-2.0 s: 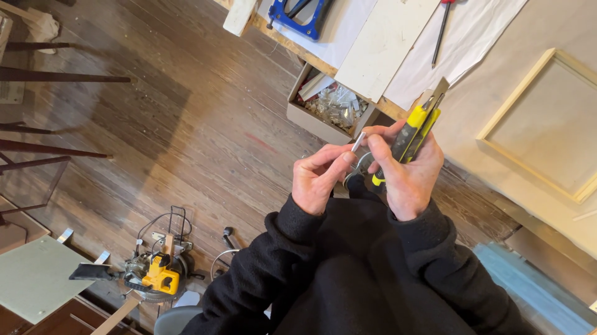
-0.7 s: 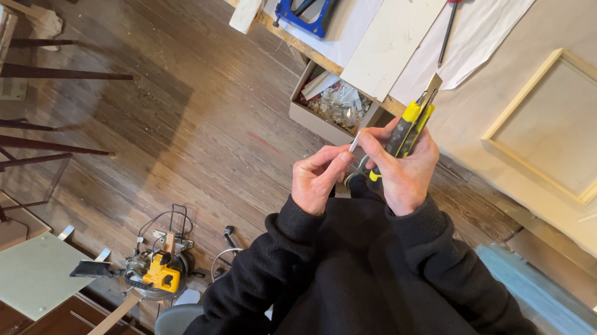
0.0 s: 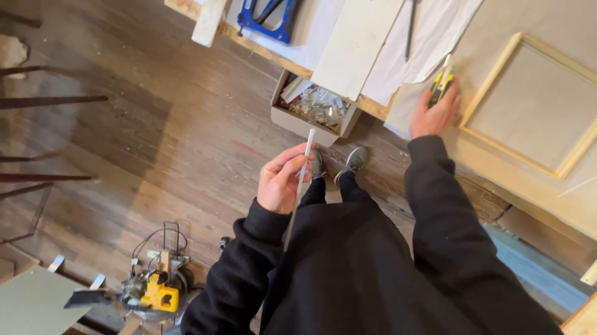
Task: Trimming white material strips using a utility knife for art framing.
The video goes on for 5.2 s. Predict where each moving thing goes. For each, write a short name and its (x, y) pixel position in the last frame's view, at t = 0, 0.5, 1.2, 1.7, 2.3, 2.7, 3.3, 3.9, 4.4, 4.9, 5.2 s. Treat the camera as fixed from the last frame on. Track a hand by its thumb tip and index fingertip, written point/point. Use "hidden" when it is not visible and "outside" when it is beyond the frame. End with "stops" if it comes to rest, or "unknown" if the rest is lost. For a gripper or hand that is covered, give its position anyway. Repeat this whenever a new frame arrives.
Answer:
yellow and black utility knife: (440, 86) (432, 94) (432, 94) (432, 94) (432, 94) (432, 94) (429, 85) (527, 213) (560, 200) (561, 185) (568, 189)
thin white strip: (300, 181) (292, 162) (233, 161) (81, 259) (133, 237) (178, 218) (280, 163) (423, 156) (483, 155) (491, 150) (496, 153)
thin peeled tape backing: hidden hidden (262, 151) (294, 130) hidden hidden hidden hidden hidden hidden hidden
left hand: (303, 157)/(308, 144) (293, 157)/(293, 144) (220, 150)/(216, 142) (44, 269)/(31, 271) (109, 241)/(101, 234) (175, 202)/(175, 196) (301, 162)/(305, 153) (463, 186)/(481, 180) (513, 179)/(528, 177) (513, 168)/(529, 163) (524, 172)/(541, 166)
right hand: (423, 91)/(452, 78) (303, 133)/(303, 123) (284, 134)/(285, 134) (313, 110)/(311, 109) (313, 109)/(313, 109) (318, 125)/(327, 126) (422, 85)/(446, 72) (494, 202)/(508, 195) (546, 191)/(552, 190) (547, 177)/(552, 175) (551, 181)/(559, 177)

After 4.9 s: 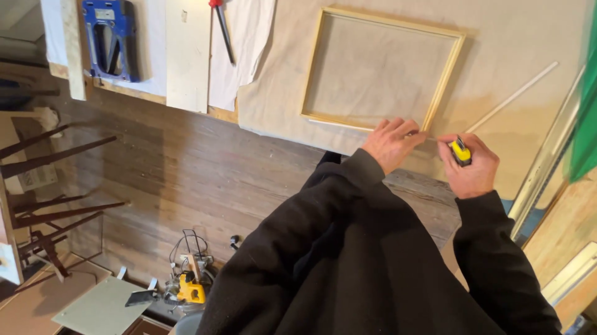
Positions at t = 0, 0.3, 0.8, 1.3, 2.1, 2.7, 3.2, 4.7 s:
yellow and black utility knife: (460, 152) (467, 156) (452, 151) (440, 154) (446, 156) (424, 203) (319, 258) (285, 278)
thin white strip: (371, 130) (374, 134) (369, 127) (365, 132) (365, 132) (335, 197) (264, 235) (194, 232)
left hand: (408, 142)/(423, 132) (416, 146)/(430, 134) (407, 140)/(418, 134) (406, 140)/(407, 145) (405, 136)/(405, 145) (353, 201)/(365, 196) (285, 251)/(286, 248) (219, 287)/(224, 283)
right hand: (441, 145)/(444, 143) (446, 149)/(449, 144) (438, 146)/(438, 141) (424, 148)/(428, 143) (425, 154)/(430, 144) (397, 198)/(407, 171) (290, 248)/(305, 250) (245, 259)/(254, 266)

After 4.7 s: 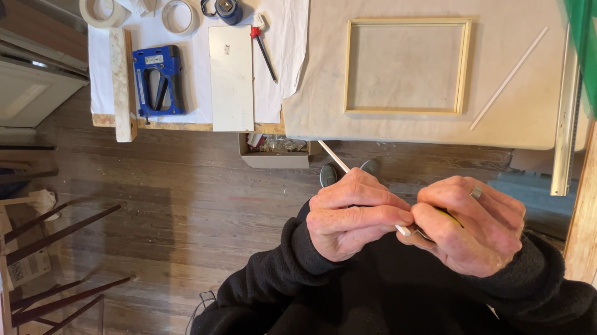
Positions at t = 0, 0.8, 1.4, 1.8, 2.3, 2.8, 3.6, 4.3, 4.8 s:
yellow and black utility knife: (444, 220) (443, 216) (469, 208) (462, 199) (432, 168) (424, 152) (422, 149) (419, 153) (421, 154)
thin white strip: (359, 182) (358, 191) (368, 198) (379, 181) (360, 131) (377, 113) (373, 120) stops
left hand: (398, 227)/(406, 220) (409, 233)/(417, 224) (446, 236)/(456, 226) (451, 209)/(465, 196) (404, 136)/(412, 134) (413, 111)/(424, 112) (406, 122)/(424, 124) (405, 123)/(424, 123) (408, 127)/(424, 126)
right hand: (392, 215)/(415, 210) (402, 214)/(427, 214) (431, 214)/(447, 214) (438, 203)/(446, 197) (429, 166)/(432, 155) (418, 149)/(428, 138) (418, 145)/(424, 134) (414, 150)/(424, 140) (417, 149)/(420, 146)

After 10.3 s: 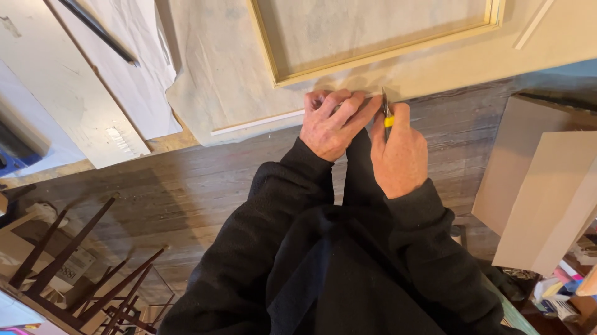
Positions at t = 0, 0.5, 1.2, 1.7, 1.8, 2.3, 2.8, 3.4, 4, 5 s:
yellow and black utility knife: (389, 123) (386, 123) (394, 137) (389, 121) (389, 122) (388, 123) (383, 124) (453, 108) (465, 86) (361, 213)
thin white strip: (298, 114) (298, 114) (299, 112) (299, 113) (298, 113) (298, 113) (297, 116) (294, 118) (302, 119) (206, 281)
left hand: (355, 108)/(384, 96) (356, 106)/(384, 95) (356, 107)/(383, 94) (356, 106)/(384, 95) (357, 108)/(384, 96) (358, 107)/(384, 96) (357, 114)/(381, 97) (357, 111)/(372, 101) (336, 108)/(340, 106) (196, 262)/(187, 256)
right hand: (380, 116)/(387, 112) (378, 117)/(386, 112) (383, 131)/(388, 130) (380, 117)/(386, 113) (381, 116)/(386, 115) (379, 117)/(386, 112) (374, 121)/(383, 113) (427, 90)/(444, 85) (445, 70)/(456, 81) (322, 215)/(321, 207)

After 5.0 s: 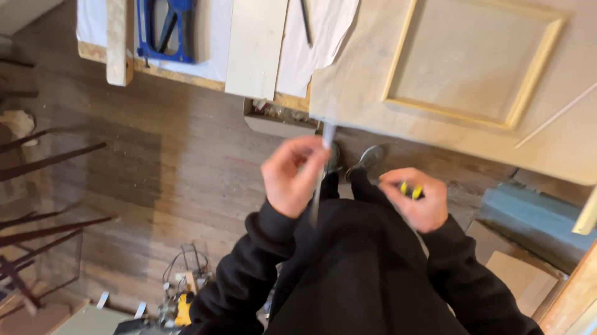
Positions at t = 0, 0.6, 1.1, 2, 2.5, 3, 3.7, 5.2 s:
yellow and black utility knife: (410, 191) (420, 248) (456, 254) (465, 297) (480, 287) (486, 289) (481, 283) (455, 166)
thin white strip: (322, 167) (362, 190) (379, 215) (396, 245) (392, 245) (383, 244) (362, 248) (395, 119)
left hand: (326, 151)/(323, 144) (341, 132)/(335, 126) (405, 270)/(411, 264) (428, 310)/(447, 301) (430, 316)/(444, 309) (433, 317)/(452, 311) (443, 320)/(467, 313) (440, 133)/(451, 132)
right hand: (377, 187)/(383, 178) (372, 231)/(375, 231) (404, 249)/(418, 235) (432, 276)/(454, 278) (437, 272)/(461, 278) (437, 278)/(462, 285) (434, 286)/(458, 276) (447, 157)/(461, 139)

